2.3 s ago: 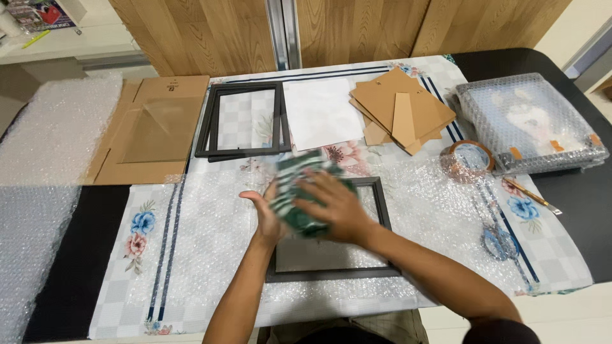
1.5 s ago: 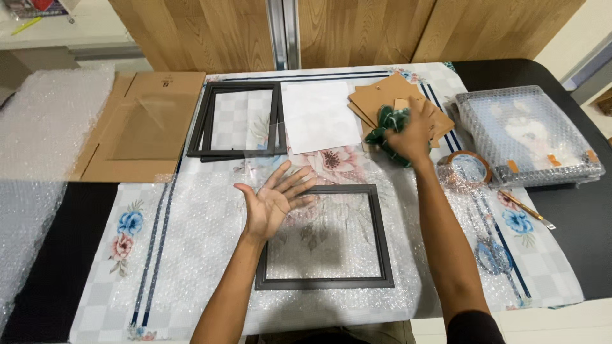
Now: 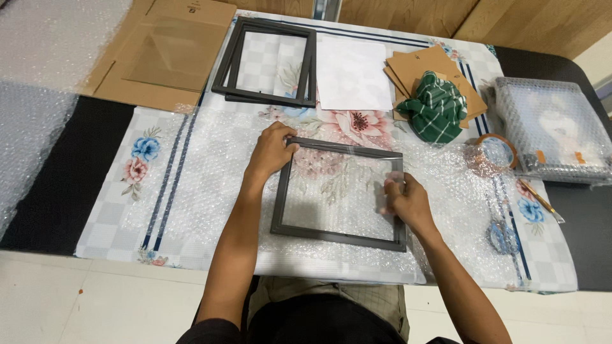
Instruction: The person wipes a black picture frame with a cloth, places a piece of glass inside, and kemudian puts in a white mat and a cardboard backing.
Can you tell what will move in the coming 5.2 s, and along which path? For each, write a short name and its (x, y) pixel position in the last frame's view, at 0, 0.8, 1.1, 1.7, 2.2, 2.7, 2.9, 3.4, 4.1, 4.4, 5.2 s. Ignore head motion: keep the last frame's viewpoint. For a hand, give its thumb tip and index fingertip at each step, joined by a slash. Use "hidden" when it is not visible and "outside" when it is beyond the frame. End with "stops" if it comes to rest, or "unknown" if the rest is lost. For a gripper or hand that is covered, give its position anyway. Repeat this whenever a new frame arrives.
green plaid cloth: (435, 108) (435, 108) (435, 108) (435, 108) (350, 161) (352, 190) (321, 189) (376, 106) stops
bubble wrap sheet: (335, 196) (335, 196) (335, 196) (335, 196) (335, 196) (335, 196) (335, 196) (335, 196) (335, 196) (333, 195) (353, 210)
left hand: (294, 147)/(297, 135) (295, 153)/(298, 138) (296, 152)/(298, 137) (316, 160)/(310, 139) (294, 166)/(299, 144) (295, 164)/(298, 145) (296, 166)/(299, 140) (294, 167)/(297, 136) (302, 155)/(302, 132) (378, 185)/(388, 171) (482, 172)/(455, 149)
right hand: (387, 180)/(390, 174) (386, 193)/(399, 183) (384, 190)/(397, 179) (418, 151)/(432, 141) (377, 172)/(370, 151) (361, 213)/(352, 195) (337, 207)/(325, 191) (367, 144)/(377, 120) (410, 169)/(413, 155) (497, 210)/(521, 200) (472, 213)/(471, 180)

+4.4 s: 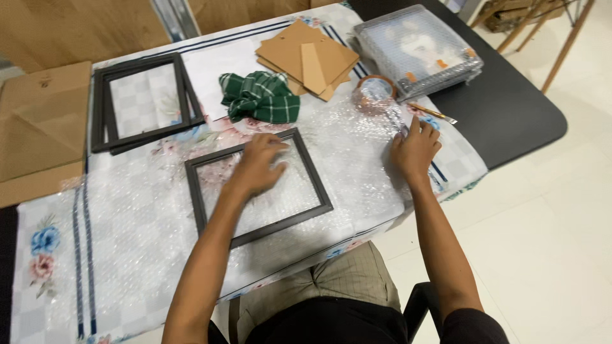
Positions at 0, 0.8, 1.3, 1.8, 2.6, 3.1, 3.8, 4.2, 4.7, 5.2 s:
green plaid cloth: (258, 97) (258, 97) (258, 97) (258, 97) (258, 97) (258, 97) (240, 95) (320, 56) (321, 61) (321, 61)
bubble wrap sheet: (258, 194) (259, 199) (247, 197) (243, 200) (263, 196) stops
white-backed picture sheet: (220, 71) (220, 71) (220, 71) (220, 71) (220, 71) (220, 71) (220, 71) (225, 73) (221, 72) (236, 71)
left hand: (283, 166)/(286, 149) (344, 114)/(323, 105) (274, 124)/(268, 108) (215, 182)/(203, 171) (343, 169)/(341, 154) (326, 165)/(325, 155) (222, 119)/(218, 110) (228, 120)/(222, 115) (219, 113)/(219, 111) (209, 106)/(169, 64)
right hand: (395, 138)/(409, 121) (343, 152)/(331, 125) (304, 147)/(301, 121) (244, 224)/(237, 192) (416, 153)/(406, 147) (340, 147)/(344, 129) (262, 99)/(244, 73) (296, 77)/(303, 48) (262, 99)/(259, 95) (299, 76)/(291, 74)

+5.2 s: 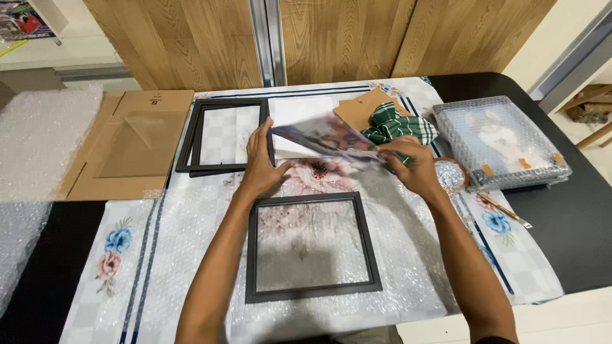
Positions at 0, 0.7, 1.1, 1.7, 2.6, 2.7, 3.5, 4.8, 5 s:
green plaid cloth: (400, 128) (400, 128) (400, 128) (392, 127) (318, 250) (328, 247) (312, 237) (284, 237) (335, 229)
white-backed picture sheet: (327, 140) (323, 245) (314, 245) stops
left hand: (293, 162)/(271, 122) (302, 281)/(295, 248) (290, 277)/(288, 246) (332, 252)/(329, 226) (281, 260)/(277, 232) (280, 261)/(277, 232) (276, 264)/(276, 235) (262, 265)/(248, 203) (270, 268)/(252, 205)
right hand: (384, 154)/(377, 152) (371, 216)/(361, 216) (351, 250)/(350, 226) (399, 142)/(404, 121) (317, 273)/(304, 249) (325, 272)/(313, 247) (331, 256)/(306, 232) (304, 258)/(282, 231) (347, 247)/(333, 219)

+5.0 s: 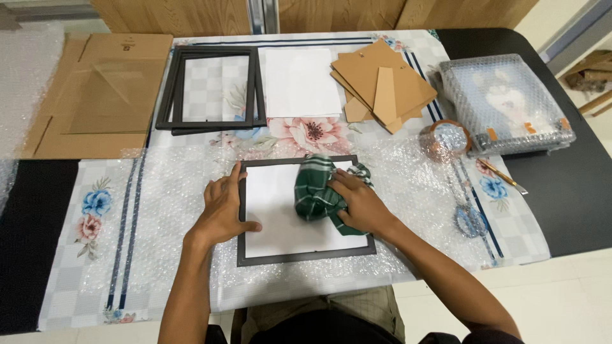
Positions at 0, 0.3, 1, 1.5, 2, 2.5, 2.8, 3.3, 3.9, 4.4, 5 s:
green plaid cloth: (327, 193) (340, 132) (357, 127) (347, 131) (347, 131) (347, 131) (342, 132) (311, 104) (273, 135) (323, 136) (367, 148)
brown backing board with stand: (384, 83) (384, 83) (392, 77) (388, 76) (388, 56) (301, 63) (269, 98) (284, 106) (280, 100) (250, 92) (207, 99)
left hand: (258, 232)/(238, 166) (278, 212)/(282, 159) (350, 142)/(347, 113) (368, 91)/(338, 89) (363, 71)/(353, 64) (277, 104)/(269, 86) (249, 127)/(243, 114) (234, 136)/(258, 135) (235, 136)/(256, 127) (257, 152)/(219, 121) (260, 159)/(250, 142)
right hand: (338, 211)/(325, 183) (348, 156)/(347, 122) (374, 113)/(380, 102) (386, 113)/(388, 94) (388, 102)/(387, 86) (359, 101)/(353, 93) (340, 132)/(338, 105) (292, 130)/(295, 115) (260, 178)/(247, 144) (320, 135)/(345, 94) (351, 150)/(390, 118)

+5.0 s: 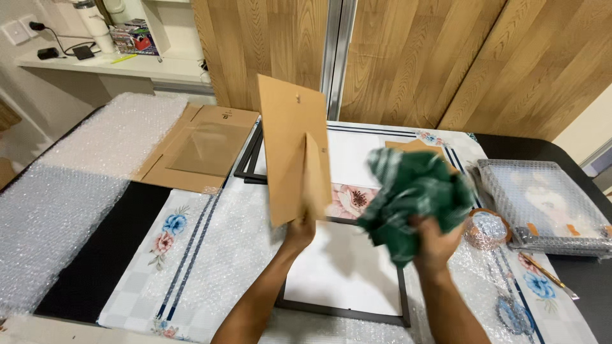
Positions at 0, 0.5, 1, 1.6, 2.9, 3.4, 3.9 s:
green plaid cloth: (415, 203) (339, 203) (349, 154) (352, 195) (431, 202) stops
brown backing board with stand: (295, 153) (340, 169) (341, 183) (322, 172) (334, 175) (370, 184) (368, 243)
left hand: (315, 209)/(309, 194) (305, 195)/(327, 187) (299, 200)/(311, 184) (273, 192)/(278, 177) (292, 195)/(299, 184) (329, 223)/(312, 189) (298, 231)/(293, 217)
right hand: (400, 207)/(434, 186) (340, 211)/(348, 187) (347, 159)/(353, 138) (356, 201)/(354, 192) (379, 202)/(391, 182) (373, 231)/(385, 220) (413, 264)/(412, 247)

